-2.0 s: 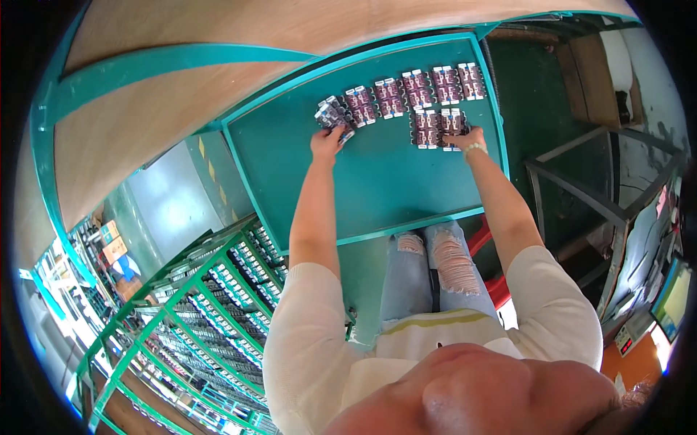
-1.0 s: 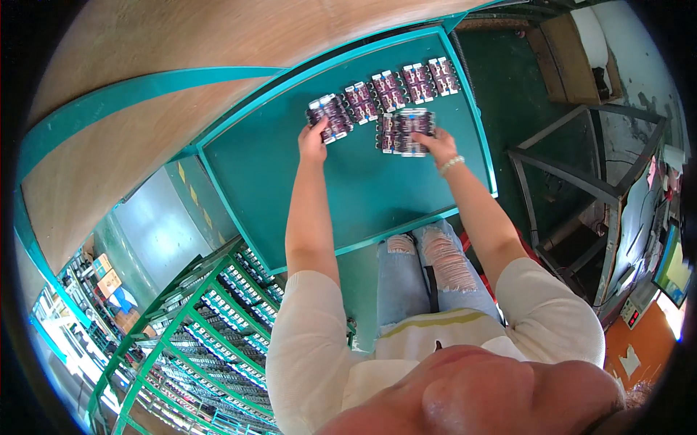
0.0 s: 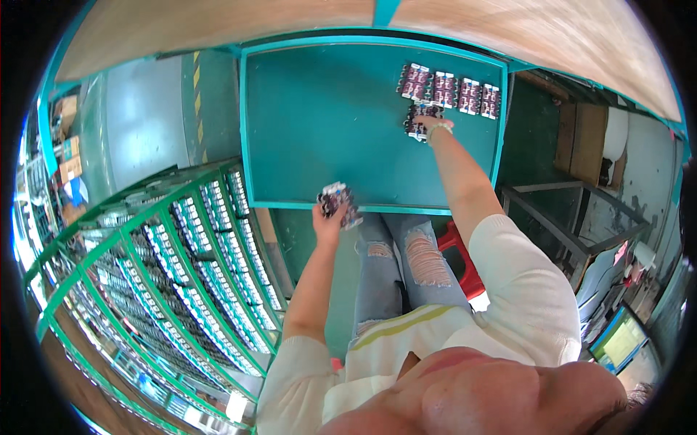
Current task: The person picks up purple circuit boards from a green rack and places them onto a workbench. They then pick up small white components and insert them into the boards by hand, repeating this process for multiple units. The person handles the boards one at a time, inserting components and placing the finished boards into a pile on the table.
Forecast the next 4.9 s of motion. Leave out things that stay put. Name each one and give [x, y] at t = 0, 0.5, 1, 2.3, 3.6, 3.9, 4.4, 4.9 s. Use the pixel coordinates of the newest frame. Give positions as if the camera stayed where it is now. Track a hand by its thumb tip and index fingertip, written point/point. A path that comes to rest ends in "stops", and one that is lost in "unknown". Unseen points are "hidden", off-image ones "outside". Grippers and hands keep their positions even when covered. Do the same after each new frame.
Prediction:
stack of purple circuit boards: [340, 204] [331, 275] [207, 428] hidden hidden hidden hidden hidden
stack of purple circuit boards: [423, 121] [416, 112] [231, 279] hidden hidden hidden hidden hidden
left hand: [344, 203]/[331, 200] [332, 277]/[321, 278] outside unknown
right hand: [414, 119]/[437, 122] [405, 116]/[436, 112] [263, 330]/[185, 243] unknown

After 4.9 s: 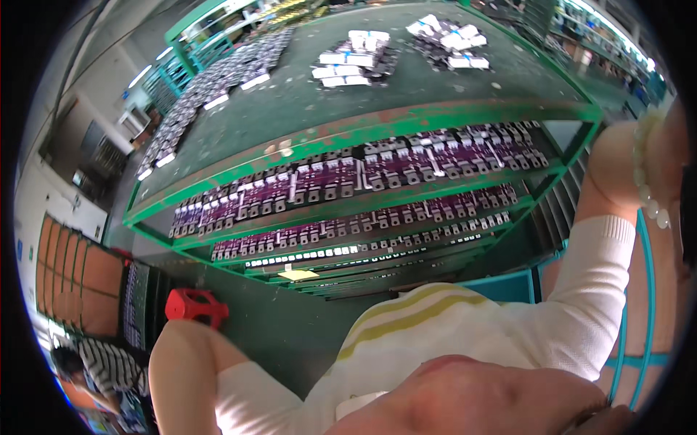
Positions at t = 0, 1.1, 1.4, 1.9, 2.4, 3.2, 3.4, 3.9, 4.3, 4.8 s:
purple circuit board: hidden hidden hidden hidden hidden outside [358, 0] [349, 17] stops
small flat metal blade: hidden hidden hidden [609, 349] hidden hidden hidden outside outside hidden
left hand: outside [350, 235]/[366, 246] [280, 400]/[315, 410] outside [393, 29]/[337, 7] outside outside [346, 13]/outside [336, 10]/outside [304, 6]/[322, 5]
right hand: [605, 146]/[613, 117] [603, 259]/[613, 270] [633, 256]/[647, 279] unknown

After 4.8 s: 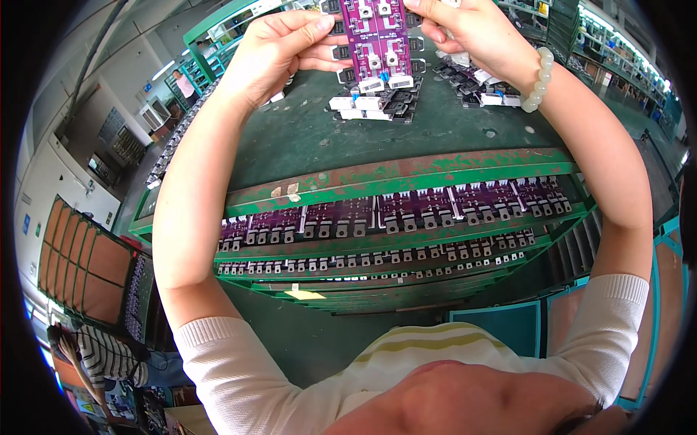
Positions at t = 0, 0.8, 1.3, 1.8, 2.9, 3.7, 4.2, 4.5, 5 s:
purple circuit board: [376, 39] [377, 39] [375, 39] [376, 39] [371, 39] [361, 2] [329, 13] [367, 24] [366, 20]
small flat metal blade: hidden hidden hidden hidden outside [446, 37] [453, 19] [456, 8] [458, 3]
left hand: [321, 22]/[342, 22] [336, 41]/[348, 28] [357, 67]/[366, 30] [361, 68]/[369, 35] [320, 24]/[329, 24] outside/[365, 12] [325, 33]/[328, 4] [358, 38]/[356, 10] [335, 16]/[357, 9]
right hand: outside/[413, 15] [406, 3]/[415, 19] [404, 1]/[408, 12] outside/[407, 10] outside/[398, 8] [411, 5]/outside outside [404, 17]/outside [414, 17]/[399, 13]

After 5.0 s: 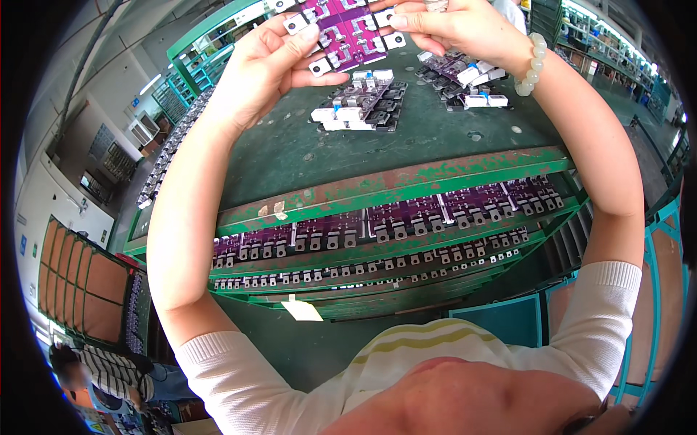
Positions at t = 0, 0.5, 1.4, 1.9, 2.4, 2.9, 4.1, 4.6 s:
purple circuit board: [343, 28] [347, 29] [345, 29] [345, 33] [345, 35] [347, 35] [337, 39] [192, 129]
small flat metal blade: [437, 4] hidden hidden hidden hidden hidden [397, 50] [417, 9]
left hand: [311, 26]/[334, 17] [299, 26]/[326, 21] [319, 67]/outside [313, 72]/outside [315, 74]/outside [320, 75]/outside [304, 49]/[311, 22] [191, 84]/[197, 90]
right hand: [392, 22]/[377, 18] [396, 12]/[383, 20] [395, 18]/[397, 30] [392, 23]/[390, 33] [403, 25]/[377, 30] [403, 27]/[381, 32] [389, 40]/[366, 18] [384, 15]/outside

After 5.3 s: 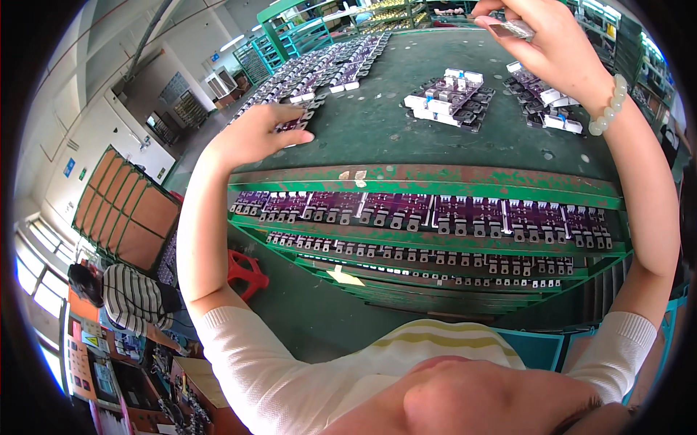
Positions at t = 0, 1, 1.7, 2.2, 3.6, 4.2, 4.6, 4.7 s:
purple circuit board: [445, 92] [445, 92] [441, 88] [413, 80] [390, 29] [420, 56] [422, 43] [420, 49]
small flat metal blade: [510, 30] [496, 24] [445, 33] [443, 40] outside [500, 21] [513, 18] [510, 22]
left hand: [312, 141]/[302, 113] [322, 112]/[310, 74] [455, 90]/[429, 64] [411, 50]/[395, 32] outside [380, 2]/[435, 15] outside/[450, 13] outside/[446, 14]
right hand: [486, 31]/outside [491, 30]/[476, 17] [471, 46]/[466, 35] [467, 51]/[458, 40] [437, 7]/[429, 12] [465, 25]/[462, 34] [473, 19]/[471, 29] [471, 23]/[469, 30]

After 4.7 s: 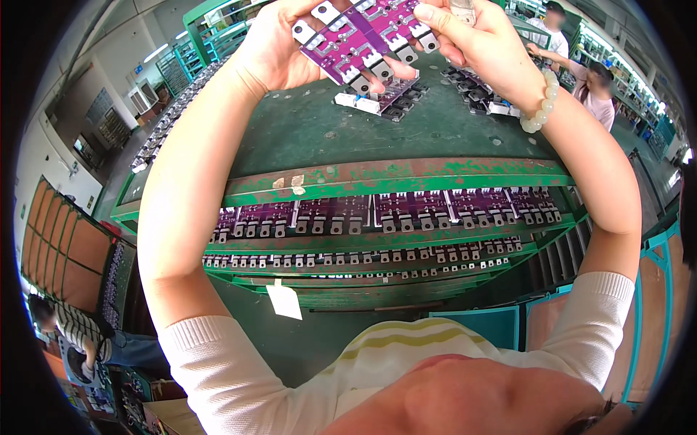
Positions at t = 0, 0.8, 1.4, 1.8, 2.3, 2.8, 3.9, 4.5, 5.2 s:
purple circuit board: [366, 35] [363, 40] [365, 39] [363, 36] [364, 37] [363, 39] [369, 23] outside [385, 19]
small flat metal blade: [462, 11] [461, 16] [455, 12] [452, 10] [449, 8] [448, 9] outside outside [464, 14]
left hand: outside/[392, 2] outside outside/[388, 0] outside outside/[379, 4] outside/[383, 11] outside [398, 7]/outside [393, 65]/outside
right hand: [420, 10]/[416, 19] [415, 15]/[412, 26] [415, 21]/[409, 33] [412, 20]/[409, 26] [417, 26]/outside [414, 21]/[411, 22] [421, 12]/[416, 23] [435, 6]/[431, 14] [425, 25]/[420, 27]

